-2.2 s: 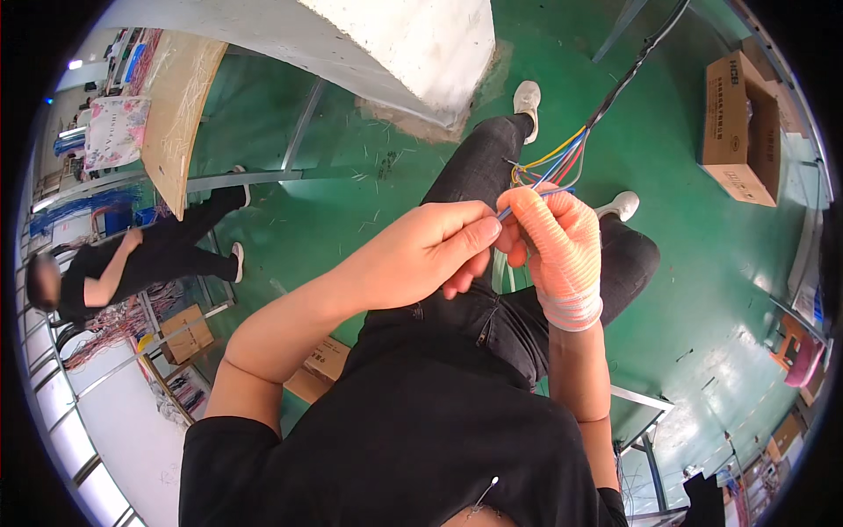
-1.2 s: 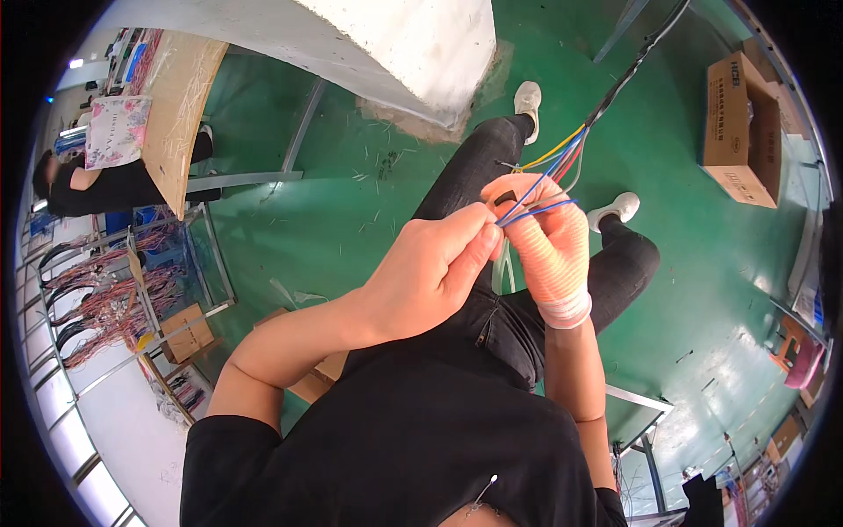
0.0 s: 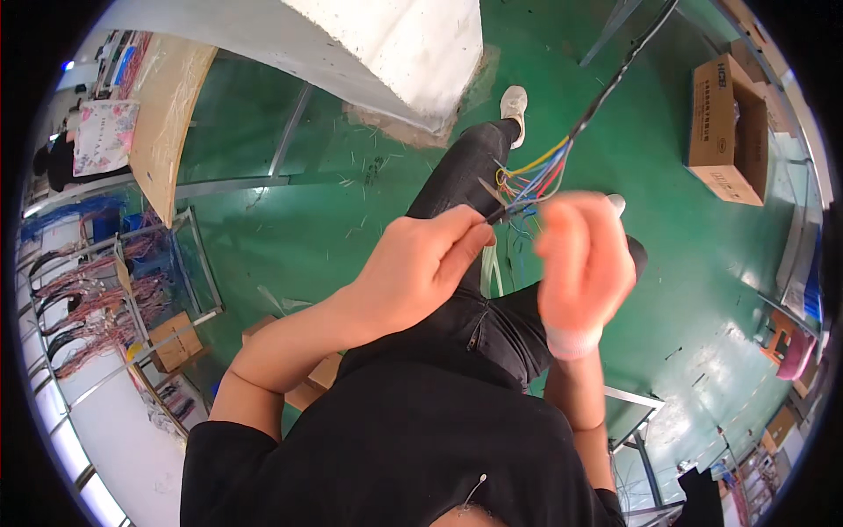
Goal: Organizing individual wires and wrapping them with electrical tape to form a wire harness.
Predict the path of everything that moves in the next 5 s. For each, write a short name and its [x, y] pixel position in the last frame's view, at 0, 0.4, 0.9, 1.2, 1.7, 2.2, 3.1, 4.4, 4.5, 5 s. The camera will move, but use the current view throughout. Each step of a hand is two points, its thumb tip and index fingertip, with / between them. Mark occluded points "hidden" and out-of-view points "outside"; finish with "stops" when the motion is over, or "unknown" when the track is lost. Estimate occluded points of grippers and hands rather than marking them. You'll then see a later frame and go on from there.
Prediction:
multicolored wire harness: [555, 162] [589, 168] [580, 148] [570, 163] [569, 162] [572, 164] [572, 170] [585, 179] [591, 182] [596, 191]
thin black tape roll: [494, 196] [518, 202] [517, 205] [516, 207] [517, 205] [520, 168] [532, 198] [555, 226] [565, 213] hidden
left hand: [488, 237]/[483, 237] [503, 234]/[498, 257] [494, 243]/[500, 221] [507, 235]/[506, 264] [507, 224]/[487, 246] [511, 221]/[508, 232] [514, 223]/[515, 233] [524, 232]/[524, 222] [534, 242]/[530, 234] [539, 244]/[529, 241]
right hand: [523, 218]/[526, 207] [481, 224]/[534, 166] [500, 167]/[535, 175] [521, 246]/[537, 186] [504, 223]/[520, 208] [571, 222]/[571, 198] [574, 231]/[546, 218] [571, 229]/[552, 239] [570, 234]/[554, 227] [540, 216]/[531, 224]

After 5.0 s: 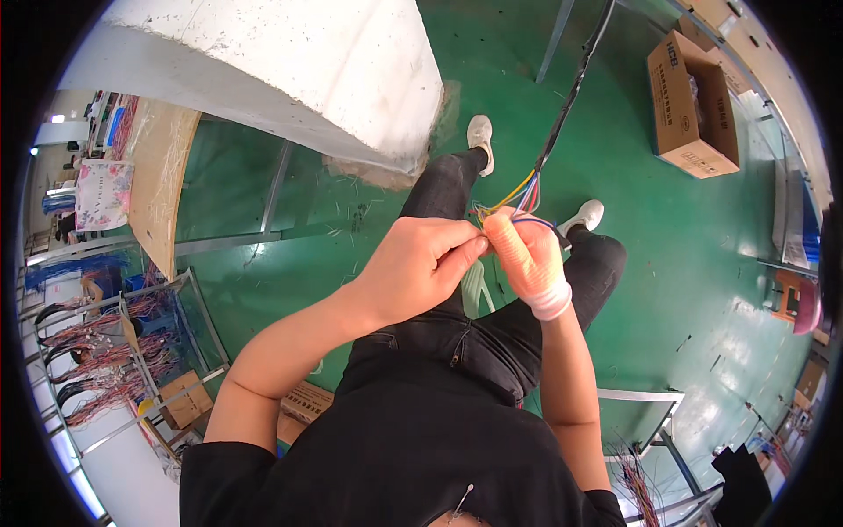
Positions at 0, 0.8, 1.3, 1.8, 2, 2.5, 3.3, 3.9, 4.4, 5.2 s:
multicolored wire harness: [529, 190] [509, 174] [544, 195] [569, 206] [566, 203] [542, 191] [508, 180] [514, 178] [502, 179] [506, 178]
left hand: [484, 249]/[476, 249] [467, 226]/[469, 224] [452, 199]/[462, 184] [524, 205]/[534, 196] [540, 207]/[550, 197] [518, 207]/[517, 197] [461, 278]/[476, 282] [444, 289]/[456, 294] [443, 288]/[456, 293] [429, 282]/[453, 292]
right hand: [483, 225]/[479, 235] [513, 240]/[519, 222] [498, 287]/[484, 275] [516, 306]/[509, 286] [513, 305]/[506, 286] [511, 301]/[508, 282] [482, 252]/[464, 245] [460, 267]/[458, 282] [459, 264]/[458, 266] [458, 258]/[447, 267]

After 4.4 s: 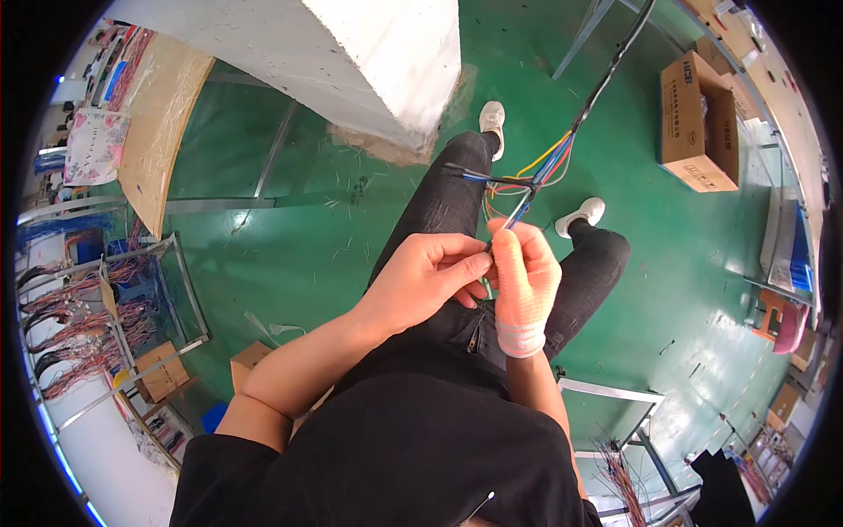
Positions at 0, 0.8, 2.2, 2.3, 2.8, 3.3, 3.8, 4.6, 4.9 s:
multicolored wire harness: [557, 155] [563, 155] [556, 153] [556, 154] [547, 151] [559, 155] [564, 161] [572, 164] [560, 154]
thin black tape roll: hidden hidden hidden hidden [521, 281] [526, 290] [521, 288] [514, 305] [510, 300]
left hand: [488, 256]/[496, 264] [476, 248]/[494, 263] [481, 250]/[490, 267] [482, 241]/[494, 261] [489, 240]/[477, 255] [521, 274]/[496, 263] [527, 292]/[513, 264] [515, 285]/[502, 273] [509, 263]/[490, 255]
right hand: [503, 234]/[499, 237] [508, 226]/[492, 235] [509, 211]/[504, 232] [509, 212]/[504, 232] [541, 213]/[498, 208] [615, 231]/[508, 197] [587, 236]/[546, 238] [593, 232]/[525, 265] [596, 243]/[531, 262]

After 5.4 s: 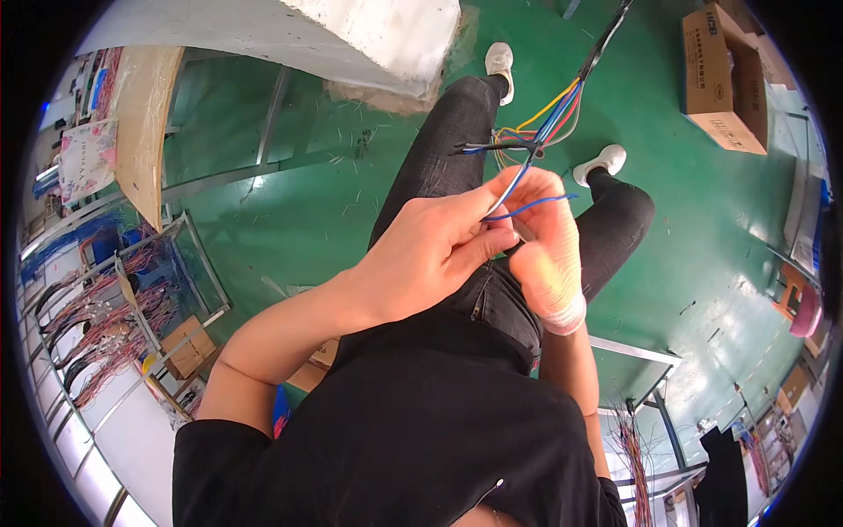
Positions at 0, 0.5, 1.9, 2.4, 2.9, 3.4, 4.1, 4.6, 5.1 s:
multicolored wire harness: [564, 107] [547, 93] [489, 127] [468, 134] [528, 109] [489, 137] [580, 101] [563, 96] [609, 123]
thin black tape roll: [515, 244] [539, 153] stops
thick black tape roll: hidden hidden hidden hidden hidden hidden [736, 23] [683, 193] [660, 251]
left hand: [511, 241]/[488, 228] [495, 214]/[468, 208] [437, 207]/[431, 221] [401, 166]/[393, 192] [550, 129]/[537, 146] [466, 191]/[448, 197] [578, 197]/[566, 179] [557, 197]/[534, 161] [594, 218]/[578, 214]
right hand: [515, 215]/[502, 200] [495, 237]/[492, 226] [742, 238]/[754, 228] unknown

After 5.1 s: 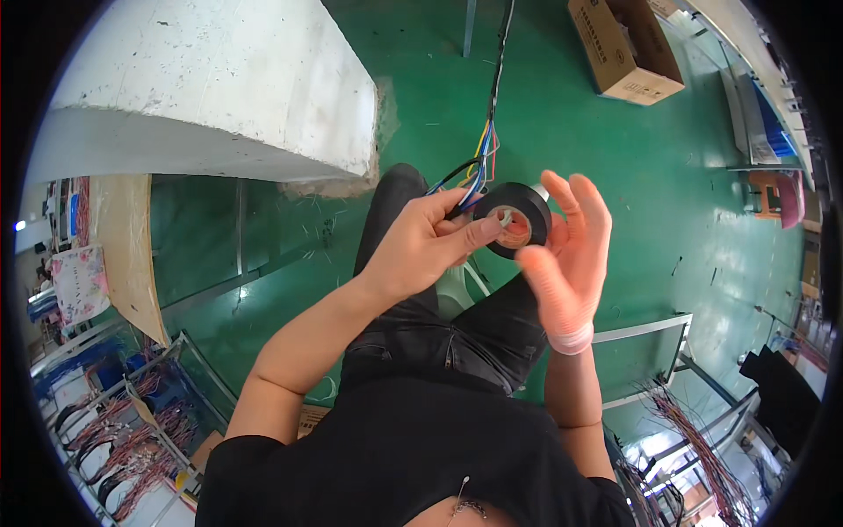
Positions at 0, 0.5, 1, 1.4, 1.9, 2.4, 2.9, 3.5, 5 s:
multicolored wire harness: [486, 144] [462, 138] [461, 135] [447, 136] [447, 139] [438, 138] [415, 131] [400, 130] [389, 139]
thick black tape roll: [511, 220] [536, 219] [491, 223] [465, 224] [446, 261] [441, 236] [407, 224] [365, 210] [357, 203]
left hand: [501, 223]/[494, 226] [483, 244]/[468, 214] [488, 253]/[473, 220] [469, 247]/[458, 216] [448, 260]/[447, 243] [428, 236]/[417, 232] [401, 221]/[391, 216] [374, 225]/[378, 253] [370, 226]/[363, 238]
right hand: [505, 264]/[547, 185] [503, 247]/[528, 223] [484, 255]/[506, 228] [473, 257]/[485, 236] [484, 254]/[443, 276] [430, 252]/[428, 227] [386, 236]/[380, 235] [379, 202]/[369, 216] [395, 211]/[392, 199]

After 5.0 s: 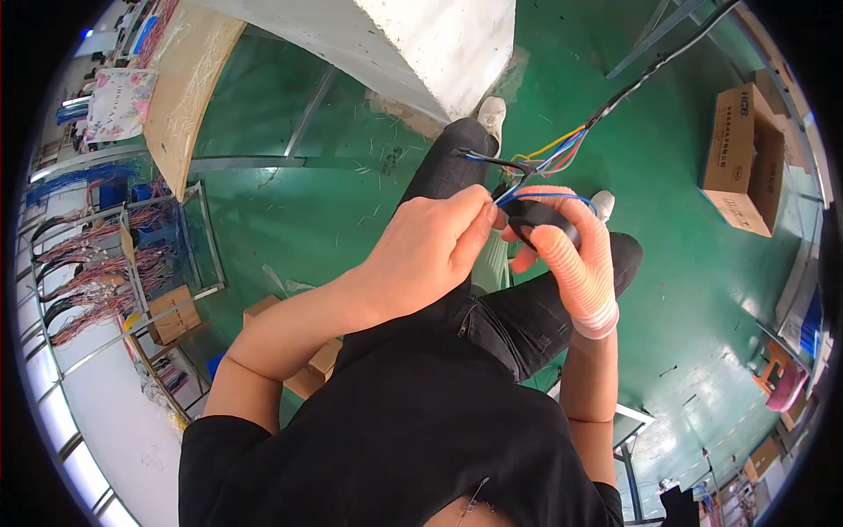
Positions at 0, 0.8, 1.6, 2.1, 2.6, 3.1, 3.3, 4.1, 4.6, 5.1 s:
multicolored wire harness: [562, 149] [581, 171] [601, 158] [593, 182] [590, 180] [604, 189] [597, 186] [603, 186] [608, 182] [596, 182]
thick black tape roll: [540, 224] [497, 198] [513, 220] [523, 234] [543, 230] [552, 239] [556, 243] [571, 257] [575, 252] [569, 251]
left hand: [492, 218]/[477, 224] [513, 241]/[505, 265] [510, 253]/[492, 256] [527, 266]/[504, 269] [512, 249]/[516, 227] [548, 226]/[562, 197] [546, 235]/[546, 220] [562, 238]/[559, 259] [552, 254]/[551, 257] [544, 234]/[530, 239]
right hand: [537, 229]/[523, 200] [520, 248]/[531, 216] [501, 199]/[536, 189] [541, 226]/[522, 194] [549, 237]/[533, 224] [552, 245]/[547, 239] [558, 241]/[555, 236] [570, 226]/[559, 218] [570, 223]/[561, 215] [586, 223]/[551, 204]

